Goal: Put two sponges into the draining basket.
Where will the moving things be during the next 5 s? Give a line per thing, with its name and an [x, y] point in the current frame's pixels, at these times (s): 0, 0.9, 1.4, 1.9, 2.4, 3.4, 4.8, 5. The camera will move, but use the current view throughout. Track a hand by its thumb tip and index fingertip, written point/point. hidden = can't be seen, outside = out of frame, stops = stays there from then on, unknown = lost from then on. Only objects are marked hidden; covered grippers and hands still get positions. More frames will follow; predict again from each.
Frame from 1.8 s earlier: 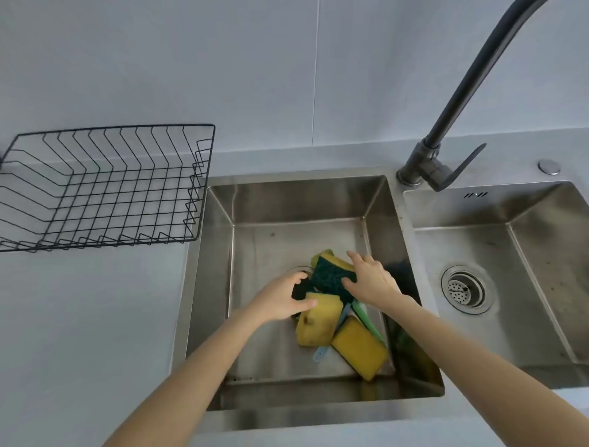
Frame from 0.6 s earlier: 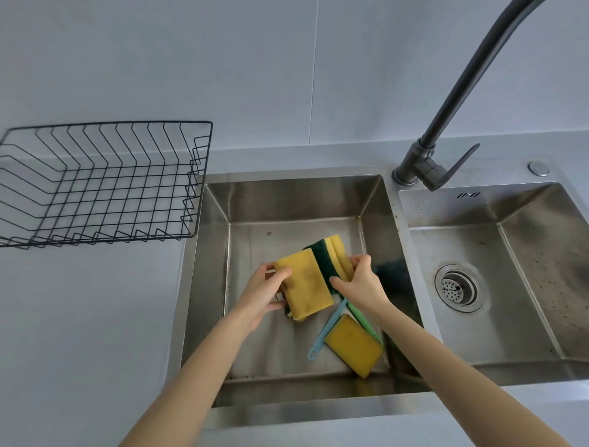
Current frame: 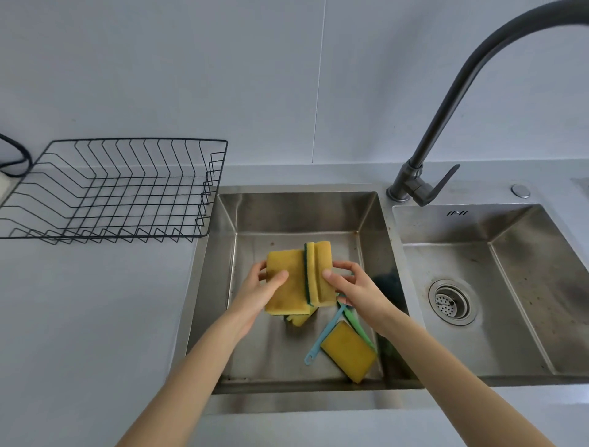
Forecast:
stained yellow sponge: [287, 282] [262, 300] [180, 266] [128, 220] [129, 193] [142, 190] [169, 182] [161, 178]
brownish worn sponge: [319, 273] [323, 277] [256, 250] [214, 190] [189, 169] [200, 183] [197, 182] [190, 180]
left hand: [287, 270]/[274, 260] [256, 288]/[235, 272] [168, 257]/[160, 249] [103, 205]/[105, 203] [105, 177]/[105, 177] [120, 174]/[116, 176] [165, 193]/[155, 167] [160, 188]/[151, 162]
right hand: [321, 269]/[326, 262] [330, 276]/[328, 278] [257, 251]/[264, 244] [201, 183]/[218, 183] [181, 159]/[191, 163] [190, 193]/[191, 173] [179, 192]/[179, 162] [180, 189]/[181, 159]

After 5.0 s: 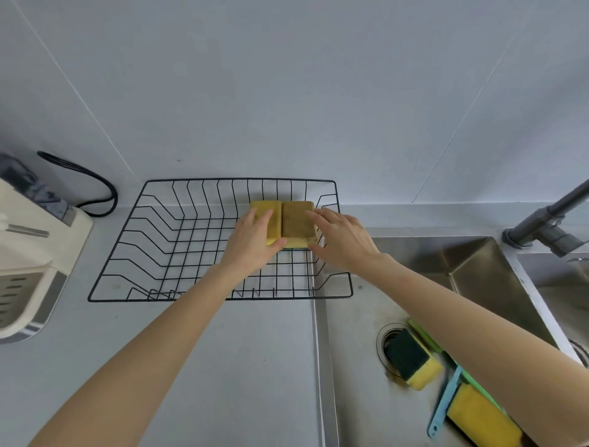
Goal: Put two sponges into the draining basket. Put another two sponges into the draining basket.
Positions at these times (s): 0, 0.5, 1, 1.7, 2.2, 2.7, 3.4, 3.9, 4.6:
yellow sponge with green pad: [412, 359] [412, 359] [412, 359] [420, 354] [406, 352] [398, 350] [406, 331] [390, 312] [300, 286]
bright yellow sponge: [483, 419] [483, 419] [483, 419] [483, 419] [477, 421] [476, 420] [473, 376] [460, 345] [379, 303]
left hand: [286, 239]/[268, 207] [365, 271]/[345, 222] [462, 332]/[436, 280] [461, 380]/[433, 337] [444, 379]/[426, 347] [424, 370]/[409, 354] [429, 351]/[410, 335] [409, 346]/[396, 332] [291, 327]/[283, 312]
right hand: [309, 240]/[305, 206] [397, 285]/[396, 241] [491, 344]/[483, 300] [489, 395]/[474, 364] [481, 401]/[471, 379] [479, 405]/[473, 386] [482, 362]/[481, 351] [474, 336]/[468, 325] [395, 291]/[393, 283]

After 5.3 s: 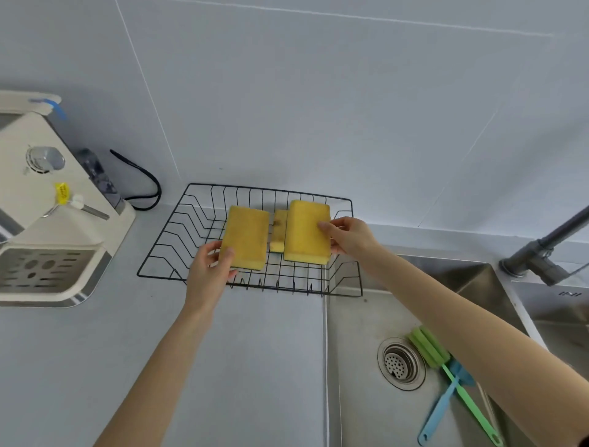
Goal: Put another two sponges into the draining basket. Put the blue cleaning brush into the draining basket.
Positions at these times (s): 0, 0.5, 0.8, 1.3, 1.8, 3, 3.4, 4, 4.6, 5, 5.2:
yellow sponge with green pad: [245, 238] [211, 219] [207, 227] [210, 227] [221, 224] stops
bright yellow sponge: [307, 232] [255, 217] [250, 224] [253, 226] [255, 226] stops
left hand: [228, 244]/[223, 237] [197, 227]/[192, 221] [195, 233]/[189, 227] [197, 232]/[191, 228] [210, 227]/[204, 226] [237, 232]/[221, 210] [263, 226]/[249, 196] [349, 268]/[337, 229] [452, 327]/[433, 289] [463, 367]/[442, 334] [462, 377]/[441, 347]
right hand: [315, 222]/[321, 227] [264, 209]/[273, 212] [258, 217]/[264, 220] [248, 249]/[243, 216] [261, 244]/[250, 217] [274, 244]/[267, 211] [303, 240]/[303, 203] [391, 284]/[397, 244] [487, 343]/[482, 305] [498, 378]/[485, 343] [494, 383]/[481, 349]

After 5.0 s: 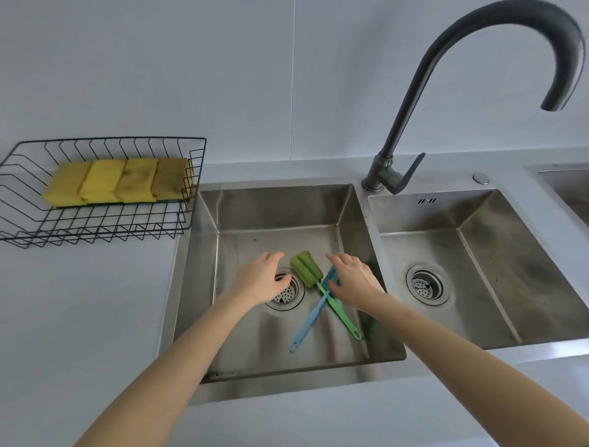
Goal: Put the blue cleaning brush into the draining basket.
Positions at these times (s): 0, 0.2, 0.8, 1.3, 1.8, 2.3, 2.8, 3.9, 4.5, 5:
blue cleaning brush: [321, 302] [321, 302] [321, 302] [325, 299] [318, 296] [317, 276] [322, 252] [225, 207] [188, 178] [196, 184]
left hand: [291, 274]/[283, 250] [298, 284]/[290, 264] [316, 317]/[304, 305] [318, 317]/[311, 315] [315, 306]/[317, 308] [318, 280]/[318, 291] [304, 275]/[290, 250] [180, 246]/[170, 218] [144, 200]/[136, 177] [157, 204]/[151, 188]
right hand: [329, 279]/[326, 252] [332, 285]/[328, 259] [332, 284]/[340, 260] [327, 280]/[345, 257] [324, 273]/[342, 253] [319, 280]/[316, 268] [319, 252]/[318, 251] [266, 168]/[271, 164] [232, 148]/[226, 143] [232, 158]/[227, 153]

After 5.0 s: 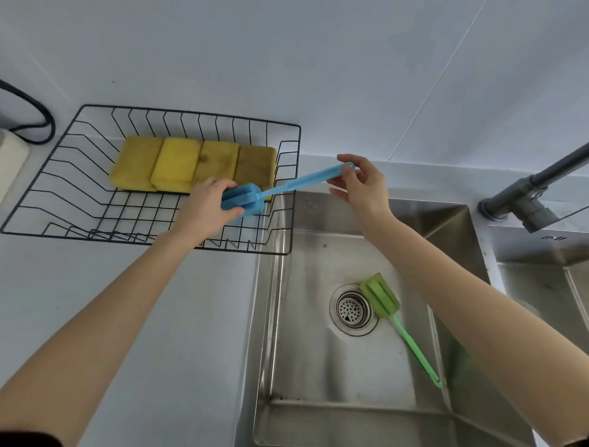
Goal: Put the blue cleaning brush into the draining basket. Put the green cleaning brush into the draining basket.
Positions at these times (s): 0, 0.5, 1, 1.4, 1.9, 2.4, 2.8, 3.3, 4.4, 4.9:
green cleaning brush: [399, 326] [399, 326] [399, 326] [399, 326] [399, 326] [395, 324] [395, 322] [385, 307] [366, 257] [291, 206]
left hand: [242, 209]/[234, 185] [244, 213]/[234, 180] [301, 219]/[300, 176] [374, 272]/[375, 227] [405, 311]/[406, 267] [397, 323]/[398, 290] [389, 321]/[393, 291] [367, 310]/[377, 276] [317, 285]/[311, 242] [242, 232]/[238, 199]
right hand: [347, 166]/[337, 157] [347, 181]/[357, 168] [395, 239]/[401, 212] [441, 291]/[442, 261] [436, 329]/[434, 308] [414, 344]/[413, 335] [416, 336]/[411, 332] [422, 318]/[409, 309] [455, 246]/[452, 250] [381, 186]/[364, 185]

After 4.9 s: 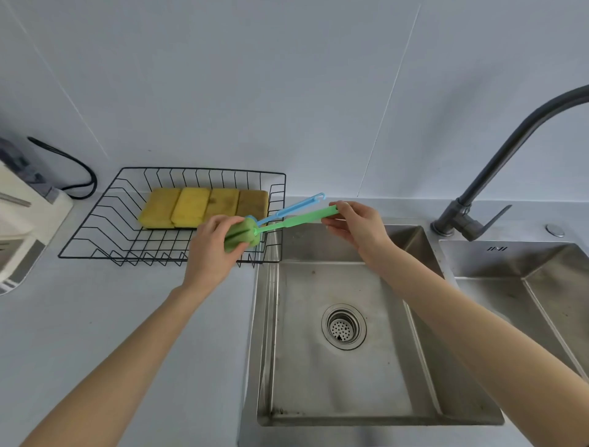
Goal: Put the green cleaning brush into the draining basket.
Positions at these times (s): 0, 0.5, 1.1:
right hand: [339, 203]/[328, 204] [321, 207]/[315, 210] [318, 217]/[316, 216]

